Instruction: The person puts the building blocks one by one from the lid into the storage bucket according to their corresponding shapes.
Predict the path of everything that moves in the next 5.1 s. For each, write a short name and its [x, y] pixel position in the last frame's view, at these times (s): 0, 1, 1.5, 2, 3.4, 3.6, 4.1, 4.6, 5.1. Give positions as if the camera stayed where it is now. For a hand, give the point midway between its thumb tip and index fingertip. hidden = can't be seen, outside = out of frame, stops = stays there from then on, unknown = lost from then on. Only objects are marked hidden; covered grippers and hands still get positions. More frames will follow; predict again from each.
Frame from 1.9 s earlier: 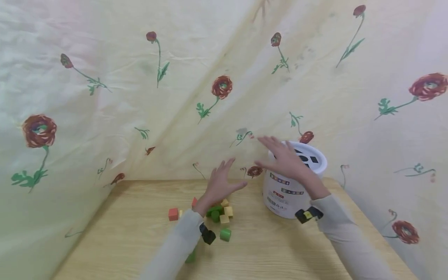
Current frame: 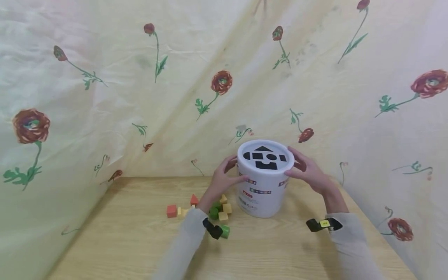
white shape-sorter bucket: [263, 180] [250, 179] stops
green rectangular block: [188, 248] [188, 248] [188, 248] [188, 248] [198, 235] [199, 232] [200, 225] [201, 209] [201, 205]
left hand: [251, 165] [235, 167] [225, 183] [208, 221] [200, 235] [201, 233] [203, 225] [207, 210] [207, 206]
right hand: [294, 159] [279, 156] stops

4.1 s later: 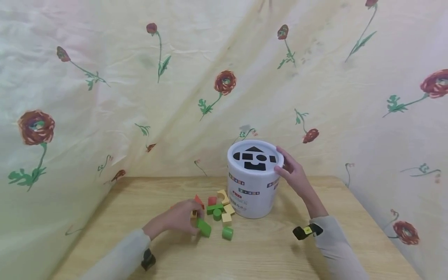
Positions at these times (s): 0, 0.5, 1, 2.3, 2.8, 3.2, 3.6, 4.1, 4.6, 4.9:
green rectangular block: [204, 228] [205, 212] [204, 207] [222, 173] [246, 153] [255, 148] [261, 150] [268, 152] [271, 153] [273, 154]
left hand: [206, 227] [211, 212] [210, 207] [227, 173] [250, 151] [261, 145] [269, 146] [277, 148] [280, 148] [282, 149]

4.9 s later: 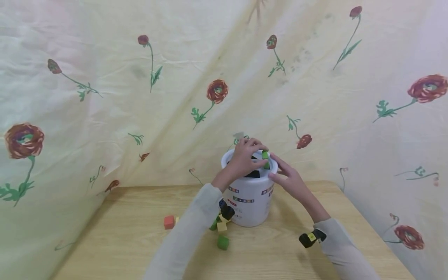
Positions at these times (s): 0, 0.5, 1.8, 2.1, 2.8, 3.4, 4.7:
left hand: [275, 155] [276, 158] [227, 164] [219, 179] [230, 216] [233, 238] [232, 240]

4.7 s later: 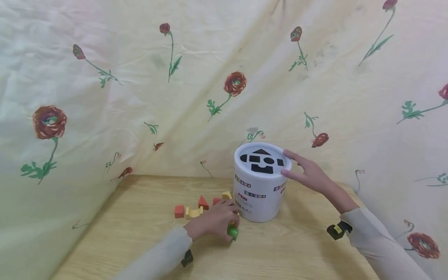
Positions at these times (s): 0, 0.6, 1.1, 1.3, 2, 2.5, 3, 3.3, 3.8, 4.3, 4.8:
green cylinder block: [233, 233] [235, 233] [236, 224] [236, 221] [238, 194] [244, 170] [255, 155] [257, 154] [264, 153] [265, 151] [268, 150]
left hand: [242, 235] [244, 236] [246, 228] [245, 223] [247, 196] [253, 172] [263, 155] [266, 154] [272, 153] [273, 150] [277, 151]

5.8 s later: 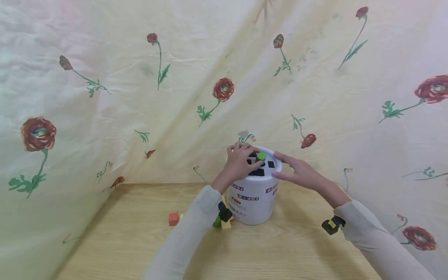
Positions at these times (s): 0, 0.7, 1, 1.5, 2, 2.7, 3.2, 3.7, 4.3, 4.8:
left hand: [269, 157] [269, 157] [268, 157] [264, 157] [243, 162] [236, 203] [236, 219] [232, 225] stops

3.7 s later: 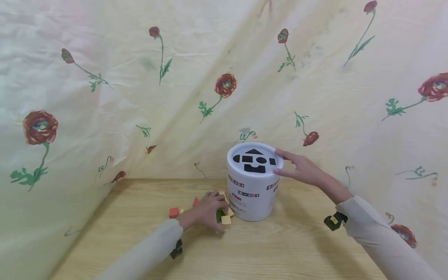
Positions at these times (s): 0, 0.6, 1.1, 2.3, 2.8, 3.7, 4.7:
yellow cube block: [226, 221] [226, 220] [226, 220] [226, 203] [217, 180] [220, 152] [245, 151]
left hand: [233, 221] [231, 222] [231, 221] [230, 204] [221, 182] [224, 154] [250, 150]

